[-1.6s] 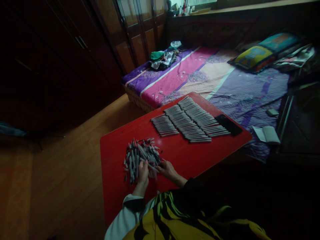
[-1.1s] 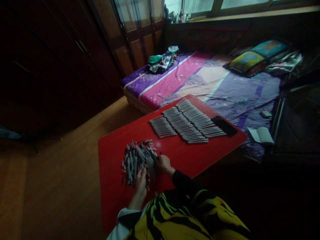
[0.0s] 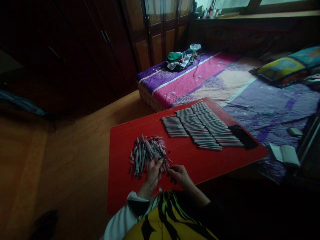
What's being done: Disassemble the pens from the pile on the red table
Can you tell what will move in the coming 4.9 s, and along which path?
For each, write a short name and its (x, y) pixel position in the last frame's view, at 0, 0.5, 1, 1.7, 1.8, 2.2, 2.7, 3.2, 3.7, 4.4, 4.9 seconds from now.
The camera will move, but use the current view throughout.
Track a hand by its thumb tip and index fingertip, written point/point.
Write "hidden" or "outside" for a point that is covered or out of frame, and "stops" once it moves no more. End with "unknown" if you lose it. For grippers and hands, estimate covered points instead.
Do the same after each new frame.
grey pen barrel: (158, 163) (163, 162) (164, 162) (164, 165) (165, 167) (160, 164) (158, 165) (159, 166) (166, 167) stops
thin ink refill: (167, 169) (171, 166) (190, 157) (181, 164) (176, 165) hidden hidden hidden hidden hidden hidden
small black pen tip: hidden hidden (171, 151) (171, 151) (171, 151) (171, 151) (170, 151) (180, 154) (176, 163) stops
left hand: (164, 159)/(162, 161) (169, 162)/(169, 164) (169, 162)/(172, 159) (170, 165)/(172, 162) (170, 167)/(173, 163) (166, 165)/(167, 163) (162, 166)/(160, 165) (162, 166)/(161, 165) (169, 168)/(171, 167) stops
right hand: (168, 169)/(168, 173) (174, 167)/(173, 168) (204, 156)/(201, 158) (193, 160)/(191, 161) (182, 163)/(180, 165) (176, 156)/(174, 154) (170, 153)/(170, 154) (179, 154)/(177, 156) (180, 164)/(176, 163) (178, 164)/(175, 164) (177, 164)/(174, 164)

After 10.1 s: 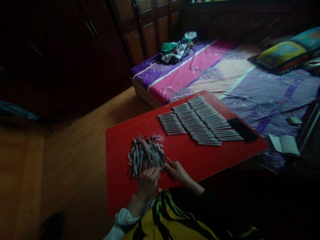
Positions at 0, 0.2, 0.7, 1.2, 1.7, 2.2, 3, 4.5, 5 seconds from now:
grey pen barrel: (158, 170) (156, 170) (147, 170) (147, 165) (148, 166) (151, 168) (153, 168) (180, 135) (179, 136)
translucent pen cap: hidden hidden (162, 144) (171, 159) (170, 165) (170, 166) (169, 167) hidden hidden
left hand: (158, 174)/(162, 171) (156, 172)/(159, 169) (151, 171)/(152, 167) (143, 160)/(142, 157) (141, 160)/(140, 157) (143, 162)/(142, 159) (147, 163)/(147, 163) (150, 171)/(149, 168) (152, 171)/(150, 170)
right hand: (165, 163)/(166, 172) (163, 151)/(164, 153) (163, 146)/(163, 145) (172, 158)/(173, 156) (171, 167)/(172, 164) (170, 167)/(171, 164) (169, 168)/(168, 165) (179, 134)/(179, 134) (164, 157)/(164, 157)

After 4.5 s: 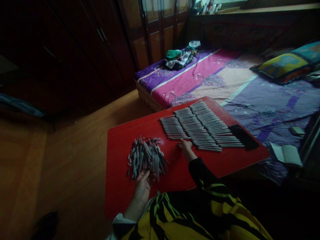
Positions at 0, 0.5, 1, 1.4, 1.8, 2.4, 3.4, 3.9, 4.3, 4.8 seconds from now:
grey pen barrel: hidden hidden hidden hidden (156, 168) (155, 162) (157, 170) (151, 170) (148, 171) (148, 172)
thin ink refill: hidden hidden hidden (164, 160) (170, 163) (175, 158) (169, 161) hidden hidden hidden
left hand: (150, 172)/(149, 169) (152, 173)/(150, 172) (154, 172)/(153, 171) (159, 171)/(157, 171) (157, 172)/(160, 172) (158, 166)/(161, 164) (160, 173)/(162, 171) (155, 171)/(156, 169) (150, 172)/(151, 169) (151, 172)/(152, 169)
right hand: (180, 138)/(180, 137) (163, 159)/(164, 160) (164, 158)/(165, 160) (165, 159)/(165, 163) (170, 164)/(169, 166) (175, 159)/(175, 154) (177, 154)/(183, 144) (164, 163)/(161, 159) (165, 158)/(165, 160) (163, 162)/(162, 162)

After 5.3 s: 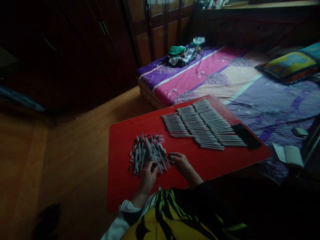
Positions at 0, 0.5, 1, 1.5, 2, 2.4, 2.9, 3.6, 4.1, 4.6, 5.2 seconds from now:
grey pen barrel: (154, 165) (156, 163) (158, 161) (159, 162) (159, 163) (160, 163) (159, 163) (159, 163) (160, 164) (160, 164) (160, 169)
small black pen tip: (170, 155) (170, 155) (166, 158) (165, 160) (168, 159) (169, 157) (169, 158) (169, 159) (168, 160) (168, 162) (167, 166)
left hand: (157, 166)/(158, 165) (160, 165)/(160, 163) (160, 164)/(161, 160) (162, 164)/(165, 161) (162, 166)/(164, 164) (161, 167)/(164, 163) (159, 168)/(163, 163) (158, 168)/(162, 163) (162, 166)/(165, 163) (162, 166)/(165, 165) (162, 172)/(168, 170)
right hand: (170, 157)/(168, 155) (172, 157)/(170, 154) (168, 161)/(166, 159) (164, 163)/(163, 163) (169, 160)/(168, 162) (170, 157)/(170, 157) (169, 158)/(169, 158) (169, 159)/(168, 159) (169, 161)/(168, 161) (169, 163)/(167, 164) (169, 168)/(167, 170)

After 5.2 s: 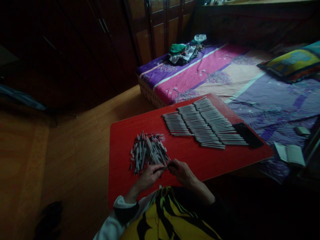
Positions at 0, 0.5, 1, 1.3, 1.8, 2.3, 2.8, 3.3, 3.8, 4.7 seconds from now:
left hand: (163, 171)/(169, 168) (164, 170)/(169, 167) (164, 169)/(169, 165) (164, 169)/(168, 167) (164, 170)/(168, 167) (163, 171)/(168, 168) (163, 172)/(169, 169) (162, 171)/(166, 168) (158, 171)/(161, 168) unknown

